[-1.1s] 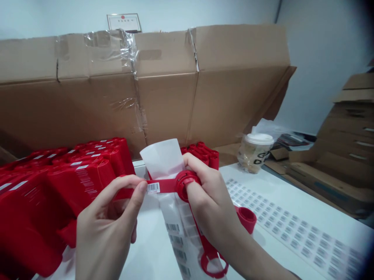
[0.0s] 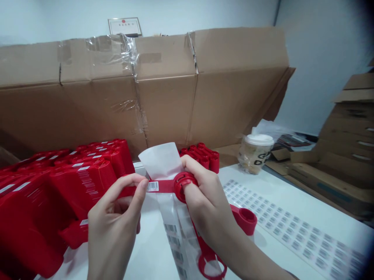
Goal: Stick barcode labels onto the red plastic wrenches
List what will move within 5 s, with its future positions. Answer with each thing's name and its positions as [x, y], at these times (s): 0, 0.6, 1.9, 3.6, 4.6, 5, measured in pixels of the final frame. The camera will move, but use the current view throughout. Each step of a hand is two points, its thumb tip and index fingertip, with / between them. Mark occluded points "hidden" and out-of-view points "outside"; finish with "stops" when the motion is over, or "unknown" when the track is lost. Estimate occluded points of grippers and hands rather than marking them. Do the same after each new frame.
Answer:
bunch of red plastic wrenches: [185, 191] [184, 190] [182, 186] [201, 179] [196, 178] [187, 193]
white label backing strip: [172, 208] [171, 207] [171, 204] [189, 191] [184, 194] [173, 202]
barcode label: [153, 187] [153, 187] [151, 182] [202, 202] [193, 200] [190, 228]
barcode label: hidden hidden hidden hidden [155, 193] [148, 187]
barcode label: hidden hidden hidden hidden [159, 216] [137, 251]
left hand: [150, 179]/[143, 182] [151, 179]/[145, 183] [147, 177]/[123, 165] [144, 177]/[151, 184] [147, 196]/[143, 205] [145, 183]/[139, 195]
right hand: [182, 179]/[178, 187] [181, 179]/[176, 185] [183, 174]/[177, 179] [200, 163]/[196, 161] [198, 162]/[196, 167] [185, 175]/[184, 184]

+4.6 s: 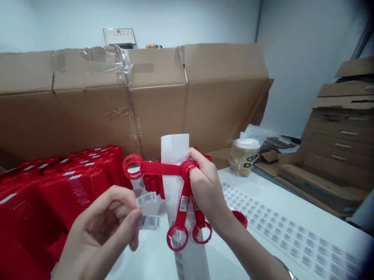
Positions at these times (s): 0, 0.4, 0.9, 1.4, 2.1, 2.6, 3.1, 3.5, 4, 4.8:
bunch of red plastic wrenches: [186, 183] [176, 197] [176, 200] [174, 201] [179, 193] [175, 202] [175, 201] [174, 201] [173, 197] [180, 189]
white label backing strip: [175, 198] [164, 207] [162, 210] [160, 211] [168, 204] [162, 211] [161, 211] [160, 211] [162, 210] [167, 204]
barcode label: [183, 204] [179, 232] [178, 235] [176, 237] [183, 219] [178, 236] [178, 236] [177, 238] [176, 233] [186, 218]
barcode label: [146, 199] [139, 193] [142, 194] [140, 192] [111, 200] [143, 198] [142, 197] [143, 195] [143, 195] [157, 187]
barcode label: [150, 222] [128, 258] [128, 255] [135, 237] [68, 278] [128, 262] [127, 259] [135, 246] [123, 211] [108, 168]
left hand: [138, 202]/[134, 211] [136, 189]/[131, 202] [143, 191]/[136, 201] [141, 189]/[132, 205] [108, 191]/[97, 212] [144, 194]/[137, 211] [141, 191]/[136, 208] [145, 190]/[129, 213] unknown
right hand: [188, 167]/[186, 172] [176, 179]/[174, 189] [174, 184]/[170, 193] [173, 183]/[171, 193] [180, 178]/[174, 182] [174, 186]/[175, 193] [174, 186]/[172, 194] [174, 186]/[175, 194] [175, 185]/[169, 189] [177, 173]/[177, 174]

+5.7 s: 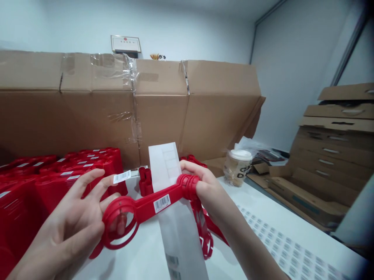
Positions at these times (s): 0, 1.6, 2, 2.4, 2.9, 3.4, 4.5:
bunch of red plastic wrenches: [185, 193] [181, 195] [184, 191] [175, 200] [178, 197] [172, 201] [174, 202]
white label backing strip: [175, 213] [168, 210] [162, 203] [160, 206] [162, 207] [156, 217] [160, 220]
barcode label: hidden hidden [190, 211] [179, 221] [181, 212] [187, 224] [185, 222]
barcode label: [162, 203] [175, 221] [176, 211] [175, 210] [175, 210] [169, 228] [177, 224]
barcode label: [122, 177] hidden hidden hidden [154, 187] hidden [147, 205]
right hand: [178, 186]/[173, 180] [172, 182]/[169, 181] [174, 176]/[169, 164] [169, 189]/[164, 173] [175, 180]/[170, 170] [169, 192]/[165, 193] [171, 187]/[170, 192]

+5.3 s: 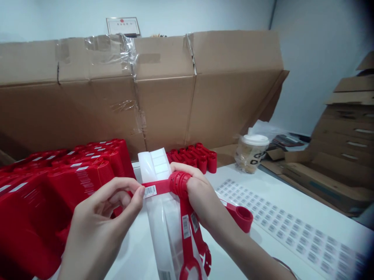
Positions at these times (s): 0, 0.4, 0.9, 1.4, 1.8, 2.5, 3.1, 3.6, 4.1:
bunch of red plastic wrenches: [182, 194] [182, 195] [185, 194] [182, 191] [183, 187] [190, 184] [204, 175] [205, 173] [207, 172]
white label backing strip: [165, 214] [165, 212] [166, 210] [163, 206] [164, 203] [174, 193] [185, 191] stops
barcode label: [195, 222] [195, 224] [198, 225] [193, 224] [194, 214] hidden hidden hidden hidden
barcode label: [186, 226] [187, 228] [190, 231] [183, 227] [185, 217] [197, 208] [208, 191] [205, 189] [205, 189]
barcode label: [150, 191] [150, 192] [151, 188] [150, 189] [153, 183] [177, 204] [202, 188] [199, 186] [199, 186]
left hand: [146, 185]/[139, 192] [147, 186]/[139, 193] [147, 184]/[135, 189] [157, 186]/[135, 178] [137, 176]/[140, 182] [117, 175]/[129, 176] [177, 214]/[177, 215] [173, 205]/[171, 204] [174, 203]/[172, 208]
right hand: [173, 185]/[170, 187] [173, 185]/[173, 187] [176, 184]/[174, 185] [175, 182]/[180, 185] [175, 177]/[176, 179] [182, 171]/[184, 171] [199, 157]/[200, 154] [204, 156]/[206, 154] [205, 157]/[206, 156]

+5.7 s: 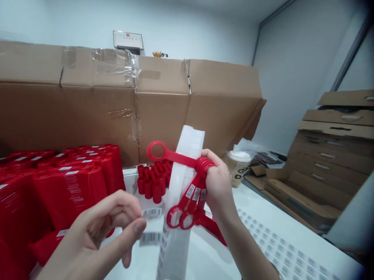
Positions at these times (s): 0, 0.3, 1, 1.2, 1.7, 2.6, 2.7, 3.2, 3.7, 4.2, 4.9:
bunch of red plastic wrenches: [197, 180] [176, 204] [173, 209] [173, 209] [173, 204] [168, 201] [166, 204] [167, 205] [173, 202] [177, 197] [185, 192]
white label backing strip: [178, 198] [159, 212] [152, 216] [153, 215] [154, 208] [151, 205] [148, 207] [149, 207] [154, 206] [159, 204] [169, 201]
barcode label: [197, 194] [181, 226] [177, 234] [177, 234] [178, 233] [169, 226] [166, 229] [167, 230] [172, 223] [180, 219] [188, 212]
barcode label: [191, 191] [172, 227] [168, 236] [167, 236] [169, 235] [160, 226] [157, 230] [157, 231] [163, 223] [172, 220] [181, 211]
barcode label: [152, 212] [147, 206] [143, 196] [143, 195] [145, 195] [141, 193] [137, 195] [138, 196] [145, 191] [153, 190] [169, 194]
barcode label: [151, 238] [144, 258] [141, 245] [140, 247] [144, 243] [102, 161] [104, 162] [104, 165] [108, 167] [112, 169] hidden
left hand: [149, 210]/[139, 224] [146, 193]/[138, 217] [139, 186]/[135, 204] [139, 185]/[135, 195] [142, 185]/[136, 202] [143, 189]/[108, 187] [142, 189]/[106, 183] [138, 186]/[99, 183] unknown
right hand: [195, 166]/[195, 163] [172, 184]/[171, 189] [167, 189]/[164, 192] [167, 188]/[164, 192] [166, 188]/[167, 192] [162, 185]/[160, 190] [161, 187]/[157, 192] [163, 190]/[157, 194] [169, 185]/[163, 188] [171, 180]/[170, 181] [182, 173]/[183, 173]

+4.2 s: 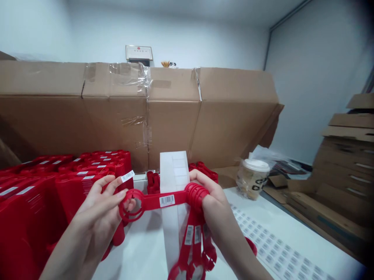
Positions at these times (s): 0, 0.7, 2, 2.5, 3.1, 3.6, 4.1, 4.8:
bunch of red plastic wrenches: [193, 210] [202, 204] [191, 215] [184, 226] [185, 228] [184, 226] [186, 221] [188, 210]
white label backing strip: [174, 215] [185, 214] [173, 215] [166, 223] [166, 224] [164, 223] [167, 219] [171, 209]
barcode label: [198, 234] [206, 227] [203, 239] [200, 255] [201, 259] [201, 259] [198, 255] [197, 229]
barcode label: [189, 235] [198, 225] [193, 240] [189, 259] [190, 262] [190, 261] [187, 256] [188, 229]
barcode label: [167, 201] [184, 206] [176, 228] [170, 247] [172, 251] [172, 251] [171, 243] [179, 220]
barcode label: [127, 177] hidden [109, 163] [129, 187] [153, 213] [155, 211] [157, 205] [168, 189]
left hand: [128, 186]/[114, 174] [145, 201]/[122, 180] [119, 185]/[97, 170] unknown
right hand: [185, 190]/[185, 191] [197, 183]/[198, 184] [190, 195]/[188, 200] [182, 204]/[180, 210] [183, 207]/[181, 212] [185, 210]/[181, 211] [183, 205]/[180, 208] [186, 188]/[183, 184]

